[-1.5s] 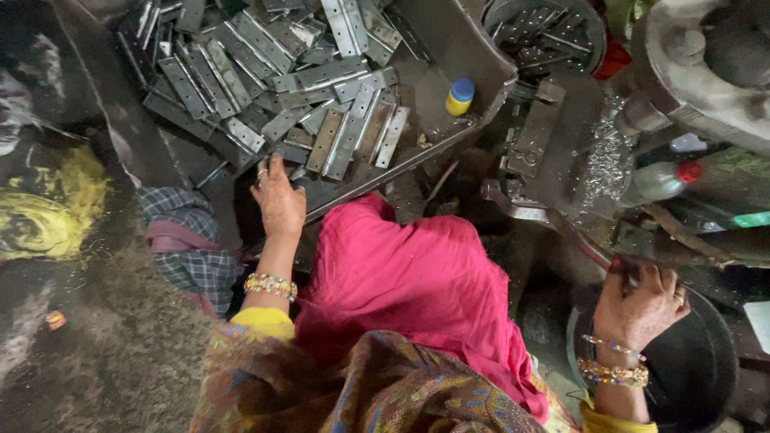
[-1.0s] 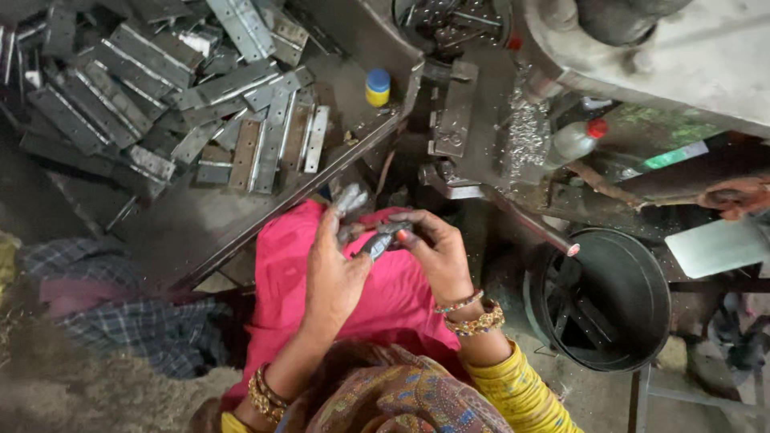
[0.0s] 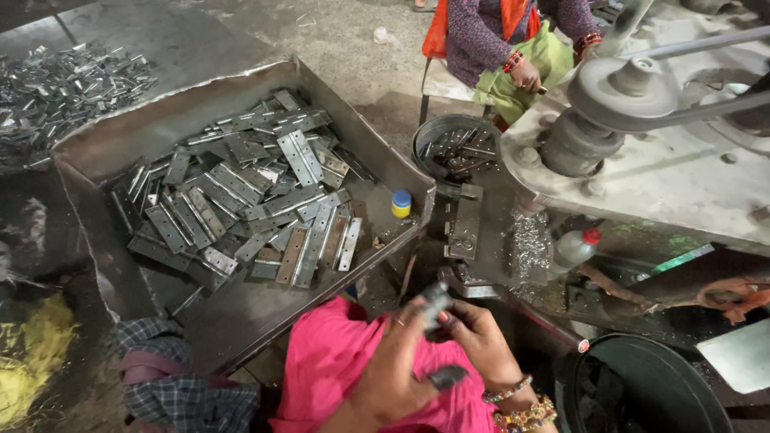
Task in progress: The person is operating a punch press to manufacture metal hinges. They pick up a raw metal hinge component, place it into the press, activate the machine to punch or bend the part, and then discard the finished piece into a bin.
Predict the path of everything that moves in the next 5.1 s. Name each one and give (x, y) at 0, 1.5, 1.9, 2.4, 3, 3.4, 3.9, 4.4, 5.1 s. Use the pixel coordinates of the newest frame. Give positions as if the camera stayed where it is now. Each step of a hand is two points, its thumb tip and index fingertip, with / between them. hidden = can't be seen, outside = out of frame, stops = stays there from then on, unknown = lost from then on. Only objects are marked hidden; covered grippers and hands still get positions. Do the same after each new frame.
press lever handle: (539, 319) (518, 301) (515, 301) (514, 301) (521, 309) (546, 303) (546, 303) (546, 303) (513, 296)
steel hinge with a rusty leaf: (302, 253) (302, 253) (294, 244) (300, 233) (474, 247) (460, 249) (460, 249) (467, 244) (477, 238)
left hand: (459, 375)/(436, 301) (300, 273)/(277, 247) (287, 270)/(274, 269) (303, 248)/(297, 240) (468, 287)/(485, 261) (486, 198)/(483, 191) (530, 212)/(523, 203) (462, 262)/(456, 248) (474, 261)/(473, 245)
right hand: (443, 320)/(436, 300) (553, 305)/(551, 302) (542, 308)/(549, 304) (542, 309)/(548, 305) (536, 315)/(542, 313) (501, 327)/(511, 302) (498, 338)/(499, 308) (516, 402)/(503, 358) (513, 314)/(528, 315)

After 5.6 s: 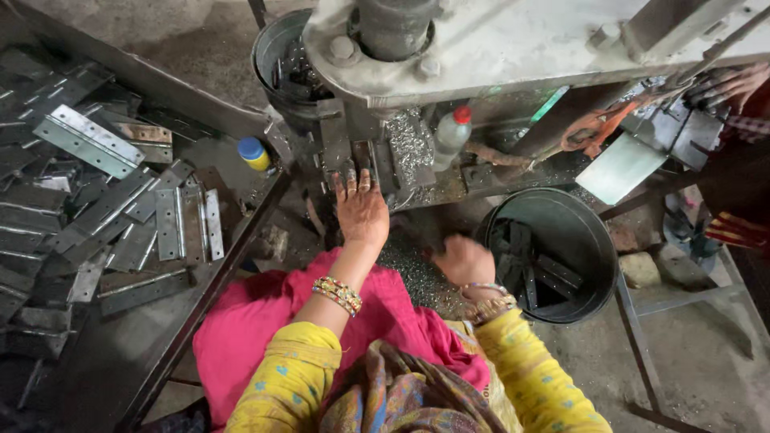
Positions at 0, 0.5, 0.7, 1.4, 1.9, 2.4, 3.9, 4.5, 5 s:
press lever handle: (419, 244) (420, 240) (424, 242) (425, 249) (417, 241) (417, 252) (412, 225) (423, 240) (423, 241)
steel hinge with a rusty leaf: (368, 166) (368, 160) (370, 166) (368, 151) (360, 130) (351, 132) (371, 171) (371, 158) (370, 138)
left hand: (374, 192)/(369, 174) (376, 194)/(371, 174) (380, 194)/(375, 180) (374, 177)/(369, 164) (368, 164)/(363, 153) (362, 148)/(359, 129) (375, 201)/(371, 196) (382, 184)/(376, 179) (379, 163)/(373, 150)
right hand: (428, 253)/(448, 255) (430, 255)/(449, 251) (428, 257)/(444, 252) (435, 254)/(451, 254) (426, 267)/(448, 265) (430, 270)/(445, 266) (424, 234)/(443, 232) (436, 247)/(453, 243) (430, 263)/(451, 261)

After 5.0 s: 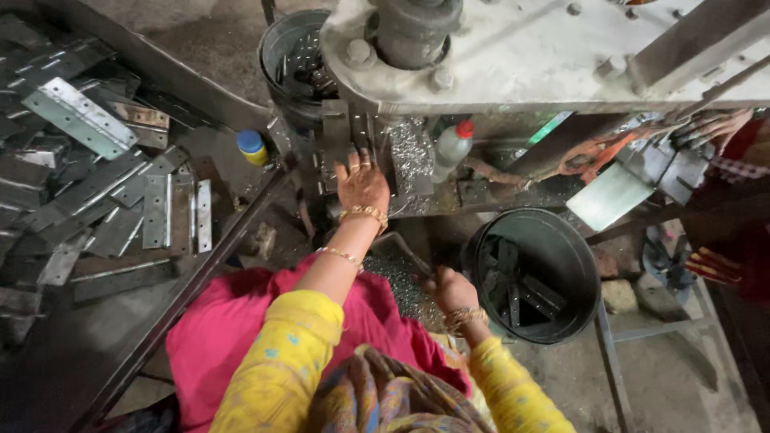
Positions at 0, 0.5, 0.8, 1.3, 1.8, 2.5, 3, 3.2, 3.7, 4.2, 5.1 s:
press lever handle: (411, 255) (409, 261) (418, 245) (402, 240) (405, 255) (415, 243) (414, 249) (412, 255) (411, 259) (416, 258) (414, 235)
steel hinge with a bright leaf: (197, 216) (197, 216) (197, 216) (184, 213) (340, 264) (373, 184) (367, 174) (363, 159) (359, 147) (366, 141) (377, 196)
left hand: (376, 173)/(371, 159) (373, 165)/(368, 143) (322, 202)/(306, 186) (207, 211)/(199, 215) (322, 242)/(332, 231) (375, 211)/(374, 203) (371, 196)/(366, 189) (371, 200)/(365, 177) (374, 180)/(371, 169) (365, 162)/(363, 151) (373, 222)/(369, 218)
right hand: (417, 277)/(438, 278) (419, 280)/(435, 284) (431, 261)/(446, 257) (415, 250)/(428, 236) (381, 230)/(385, 209) (427, 258)/(443, 250) (425, 262)/(442, 257) (421, 277)/(434, 272) (421, 282)/(436, 281) (421, 282)/(441, 284) (430, 239)/(435, 239)

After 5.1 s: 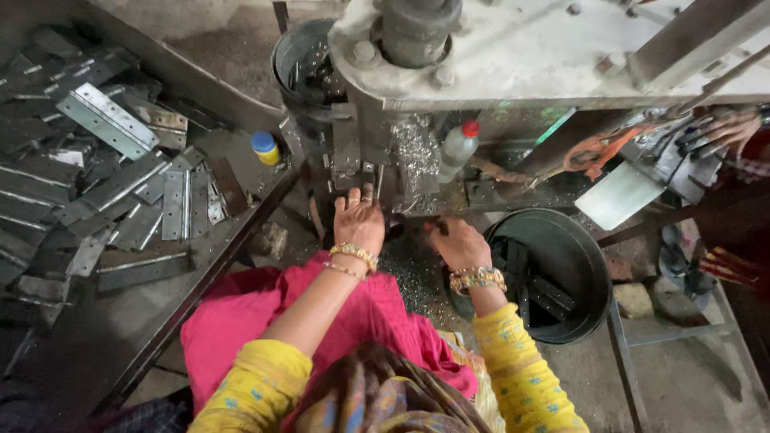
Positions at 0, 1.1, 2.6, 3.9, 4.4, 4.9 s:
press lever handle: (416, 224) (414, 221) (432, 245) (411, 241) stops
steel hinge with a bright leaf: (377, 183) (360, 143) (357, 128) (357, 128) hidden hidden
dark grey steel hinge: (185, 204) (185, 204) (185, 228) (365, 166) (367, 147) (365, 142)
left hand: (376, 212)/(373, 209) (376, 179)/(371, 169) (214, 214)/(200, 208) (371, 182)/(370, 174) (383, 178)/(376, 170) (379, 171)/(375, 160)
right hand: (432, 228)/(438, 229) (436, 233)/(450, 247) (458, 223)/(467, 227) (433, 251)/(441, 251) (430, 257)/(446, 270) (427, 249)/(445, 264)

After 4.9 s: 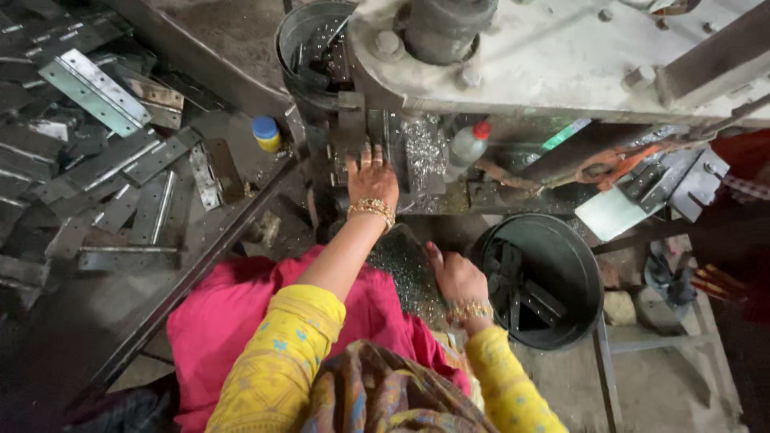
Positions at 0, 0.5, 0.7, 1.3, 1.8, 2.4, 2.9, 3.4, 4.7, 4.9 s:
dark grey steel hinge: (381, 140) (381, 139) (382, 140) (377, 120) (394, 208) (388, 180) (384, 162) (379, 149) (380, 150) (378, 131)
left hand: (389, 169)/(385, 157) (383, 169)/(380, 164) (386, 167)/(383, 158) (378, 145)/(375, 137) (377, 227)/(384, 207) (383, 202)/(381, 192) (383, 190)/(382, 177) (384, 183)/(377, 178) (382, 176)/(376, 171) (382, 167)/(378, 157)
right hand: (432, 252)/(447, 268) (429, 250)/(443, 269) (436, 226)/(451, 245) (429, 266)/(441, 272) (456, 219)/(453, 235) (442, 236)/(456, 256) (435, 236)/(450, 258) (437, 237)/(445, 239) (434, 242)/(443, 237) (425, 257)/(441, 268)

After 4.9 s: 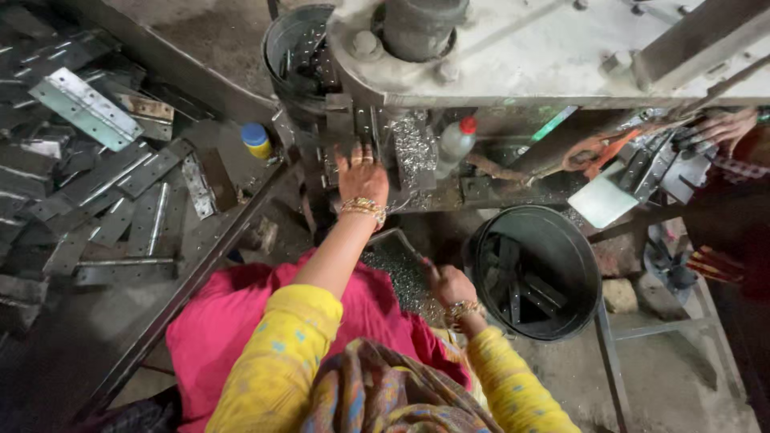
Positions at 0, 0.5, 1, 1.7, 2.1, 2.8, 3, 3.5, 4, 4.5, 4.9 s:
press lever handle: (410, 249) (410, 246) (434, 238) (433, 233) (427, 236) (429, 242) (416, 252) (412, 254) (414, 254) (419, 249) (421, 244)
brown and silver steel hinge: (208, 183) (208, 183) (209, 188) (215, 193) (202, 212) (379, 183) (378, 170) (370, 154) (373, 147) (374, 132) (388, 199)
left hand: (377, 172)/(373, 162) (371, 153)/(369, 137) (235, 187)/(216, 179) (211, 169)/(187, 158) (220, 209)/(222, 199) (382, 199)/(381, 187) (381, 198)/(378, 180) (384, 180)/(375, 167) (382, 175)/(377, 169) (369, 183)/(374, 154) (377, 222)/(374, 204)
right hand: (424, 259)/(441, 270) (434, 265)/(443, 271) (465, 211)/(473, 210) (465, 206)/(474, 209) (456, 213)/(467, 219) (448, 219)/(460, 239) (435, 264)/(448, 277) (431, 265)/(446, 280) (428, 266)/(444, 280) (429, 267)/(439, 277) (438, 220)/(449, 241)

